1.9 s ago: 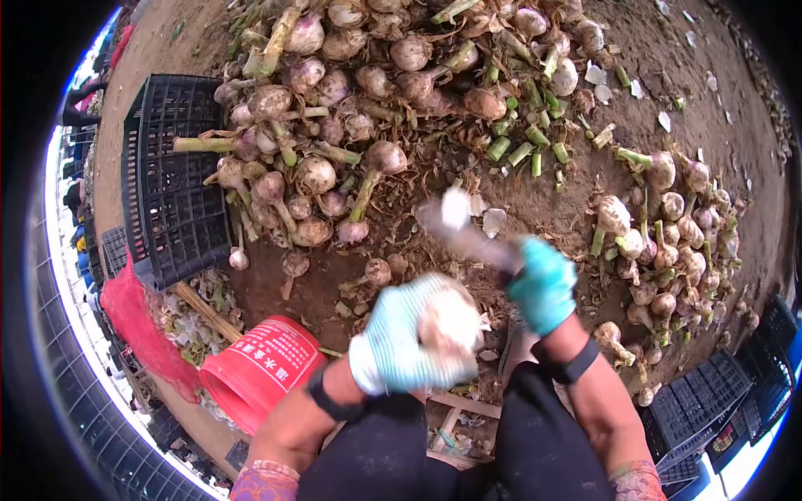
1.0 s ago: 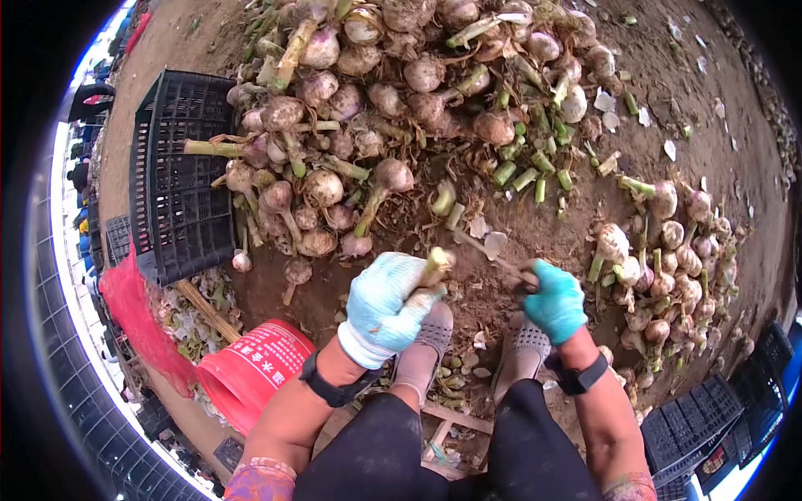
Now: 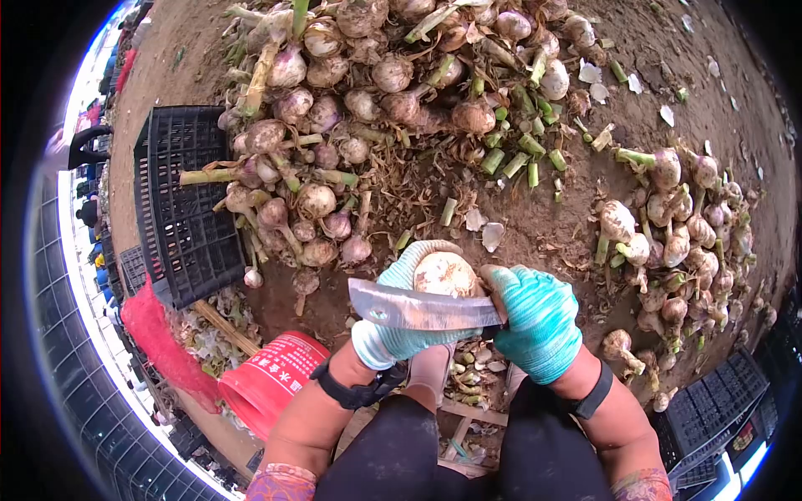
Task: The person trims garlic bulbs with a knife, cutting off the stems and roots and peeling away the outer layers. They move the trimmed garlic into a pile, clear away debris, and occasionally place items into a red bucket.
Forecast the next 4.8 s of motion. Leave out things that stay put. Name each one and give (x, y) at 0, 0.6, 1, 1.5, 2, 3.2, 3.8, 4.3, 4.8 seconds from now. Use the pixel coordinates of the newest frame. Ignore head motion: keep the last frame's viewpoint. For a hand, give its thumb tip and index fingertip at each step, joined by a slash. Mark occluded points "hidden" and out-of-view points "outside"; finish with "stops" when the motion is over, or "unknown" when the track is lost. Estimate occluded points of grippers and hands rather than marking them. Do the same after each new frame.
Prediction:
curved knife with wooden handle: (439, 312) (528, 239) (487, 278) (535, 232) (529, 240) (510, 274) (534, 244) (544, 247) (552, 250)
garlic bulb with long stem: (445, 278) (470, 302) (457, 319) (618, 341) hidden hidden hidden hidden hidden
pinkish garlic bulb: (356, 250) (356, 250) (356, 250) (356, 250) (395, 257) (472, 316) (454, 298) (424, 281) hidden
left hand: (474, 328)/(453, 251) (491, 343)/(469, 255) (469, 313)/(467, 279) (502, 363)/(518, 282) (402, 276)/(386, 229) (469, 334)/(453, 271) (476, 288)/(468, 263) (436, 271)/(433, 249) (378, 300)/(397, 273)
right hand: (496, 311)/(491, 278) (505, 293)/(501, 280) (512, 308)/(506, 275) (529, 277)/(534, 261) (510, 286)/(520, 265) (490, 323)/(485, 288) (533, 277)/(538, 261) (538, 292)/(536, 275) (542, 289)/(549, 265)

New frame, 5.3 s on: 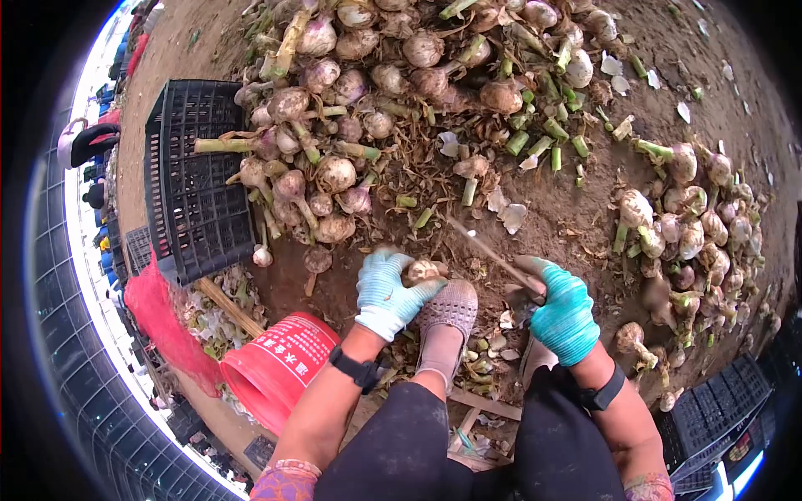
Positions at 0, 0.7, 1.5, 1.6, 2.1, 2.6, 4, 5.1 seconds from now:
curved knife with wooden handle: (497, 261) (458, 328) (505, 286) (516, 271) (560, 201) (575, 214) hidden (609, 221)
small brownish garlic bulb: (422, 274) (474, 292) (476, 297) (468, 302) (575, 275) hidden hidden hidden
large tan garlic bulb: (335, 174) (335, 174) (335, 174) (335, 174) (335, 174) (331, 165) (506, 371) (504, 299)
left hand: (437, 284)/(406, 269) (499, 329)/(487, 280) (470, 268)/(491, 259) (476, 279)/(488, 259) (524, 330)/(531, 234) (356, 194)/(355, 164) (500, 370)/(510, 337) (533, 350)/(513, 264)
right hand: (514, 292)/(522, 262) (515, 320)/(512, 289) (510, 308)/(503, 274) (526, 295)/(521, 262) (564, 259)/(563, 247) (560, 258)/(561, 239) (578, 258)/(580, 241) (574, 266)/(565, 254)

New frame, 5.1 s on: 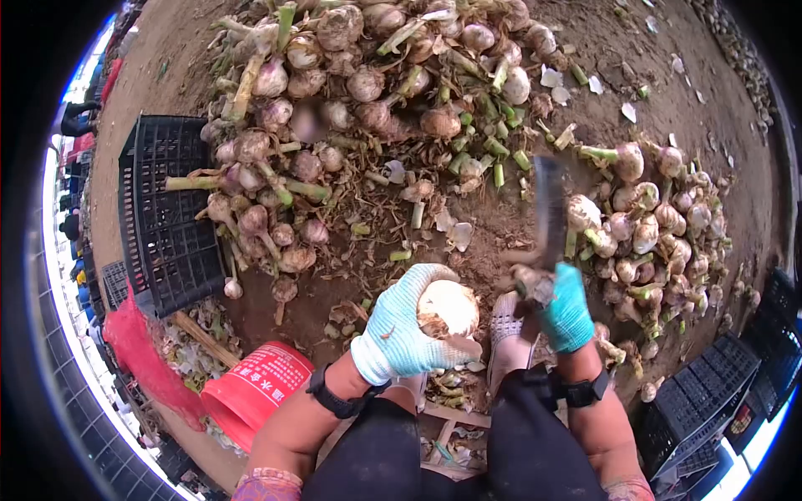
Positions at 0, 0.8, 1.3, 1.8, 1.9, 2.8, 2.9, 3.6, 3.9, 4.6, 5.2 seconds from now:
curved knife with wooden handle: (549, 228) (465, 282) (558, 227) (542, 231) (535, 232) (554, 244) (552, 256) (531, 329) (507, 334) (469, 344) (460, 346)
large tan garlic bulb: (447, 311) (398, 298) (421, 298) hidden hidden hidden hidden hidden hidden hidden hidden
large dirty garlic bulb: hidden hidden hidden (294, 258) (292, 261) (475, 361) (476, 360) (504, 313) (489, 309) (458, 316) (473, 318)
left hand: (479, 356)/(454, 278) (411, 304)/(407, 274) (435, 312)/(417, 247) (294, 270)/(298, 241) (295, 272)/(293, 242) (462, 374)/(472, 339) (465, 377)/(472, 345) (493, 382)/(504, 285) (486, 373)/(492, 270) (484, 366)/(467, 294) (490, 375)/(474, 280)
right hand: (518, 275)/(509, 264) (485, 293)/(485, 261) (543, 270)/(540, 252) (514, 277)/(518, 262) (503, 277)/(509, 260) (522, 284)/(524, 266) (525, 296)/(521, 275) (551, 351)/(548, 321) (556, 345)/(556, 312) (500, 319)/(500, 295) (513, 339)/(512, 315)

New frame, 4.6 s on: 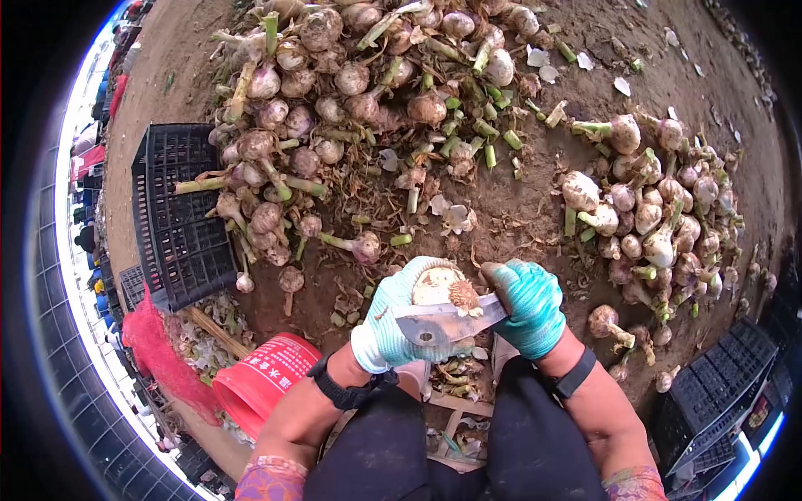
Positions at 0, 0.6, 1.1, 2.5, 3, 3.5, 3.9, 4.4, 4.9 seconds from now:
curved knife with wooden handle: (457, 322) (444, 322) (466, 268) (511, 212) (408, 275) (410, 308) (514, 200) (443, 250) (497, 214)
large dirty garlic bulb: (440, 291) (453, 291) (441, 324) (640, 243) hidden hidden hidden hidden hidden
purple garlic bulb with green stem: (366, 247) (366, 247) (366, 247) (366, 247) (381, 247) (399, 276) (401, 279) (406, 293) (501, 221)
left hand: (469, 342)/(451, 269) (472, 350)/(456, 255) (458, 370)/(453, 290) (423, 288)/(416, 212) (359, 267)/(394, 231) (432, 314)/(410, 258) (435, 333)/(417, 245) (414, 270)/(419, 258) (407, 277)/(401, 212)
right hand: (491, 297)/(487, 271) (501, 315)/(496, 289) (505, 276)/(502, 261) (503, 251)/(509, 235) (454, 281)/(440, 256) (445, 294)/(435, 257) (475, 250)/(470, 241) (457, 274)/(445, 238) (498, 261)/(490, 243)

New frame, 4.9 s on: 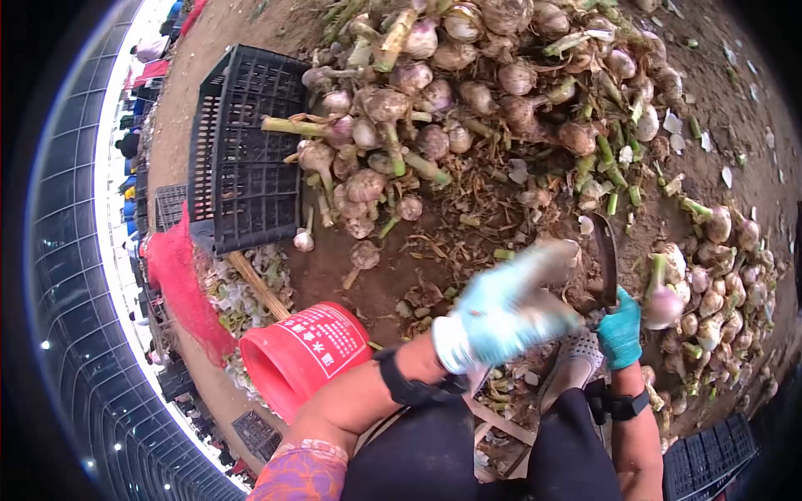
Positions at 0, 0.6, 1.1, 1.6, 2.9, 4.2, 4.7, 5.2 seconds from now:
curved knife with wooden handle: (606, 263) (508, 319) (508, 345) (655, 271) (612, 255) (622, 278) (613, 280) (603, 342)
brown garlic bulb with dry stem: (365, 256) (434, 276) (520, 314) (542, 356) hidden hidden hidden hidden
small garlic bulb with green stem: (410, 208) (410, 208) (410, 208) (410, 208) (411, 206) (552, 301) (494, 294) (573, 369)
left hand: (562, 323)/(563, 252) (457, 304)/(426, 250) (536, 355)/(528, 293) (550, 403)/(563, 333) (417, 223)/(394, 194) (542, 306)/(511, 242) (509, 289)/(513, 279) (585, 374)/(589, 365)
right hand: (593, 306)/(591, 288) (552, 336)/(548, 308) (545, 344)/(551, 313) (631, 299)/(626, 294) (593, 292)/(593, 278) (567, 319)/(573, 285) (598, 305)/(605, 295) (618, 394)/(627, 378)

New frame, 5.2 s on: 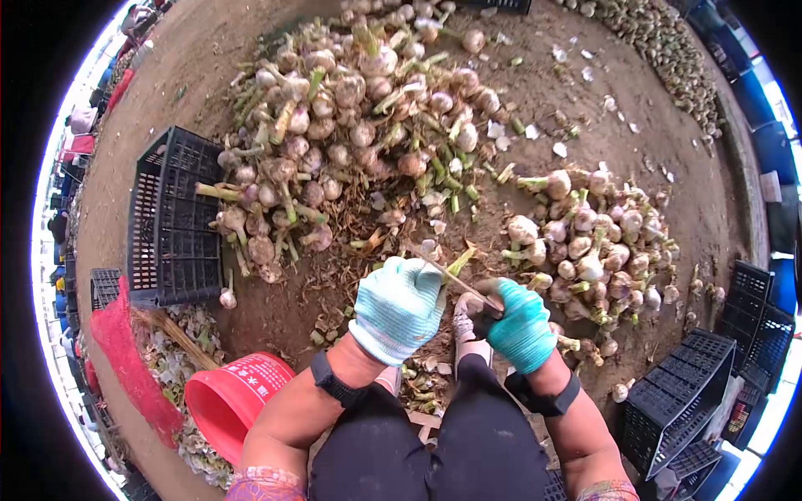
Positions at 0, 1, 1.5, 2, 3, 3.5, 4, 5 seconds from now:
curved knife with wooden handle: (454, 278) hidden (222, 428) (269, 395) hidden hidden hidden hidden
broad knife with wooden handle: hidden hidden hidden hidden (229, 325) (547, 213) (475, 224) (378, 302)
small white garlic bulb: (228, 299) (228, 299) (228, 299) (228, 299) (228, 299) (228, 299) (237, 300) (383, 282)
left hand: (434, 289)/(429, 276) outside (239, 460)/(239, 451) (258, 415)/(256, 414) (290, 486)/(299, 417) (215, 286)/(230, 291) (237, 290)/(239, 293) (407, 298)/(395, 267)

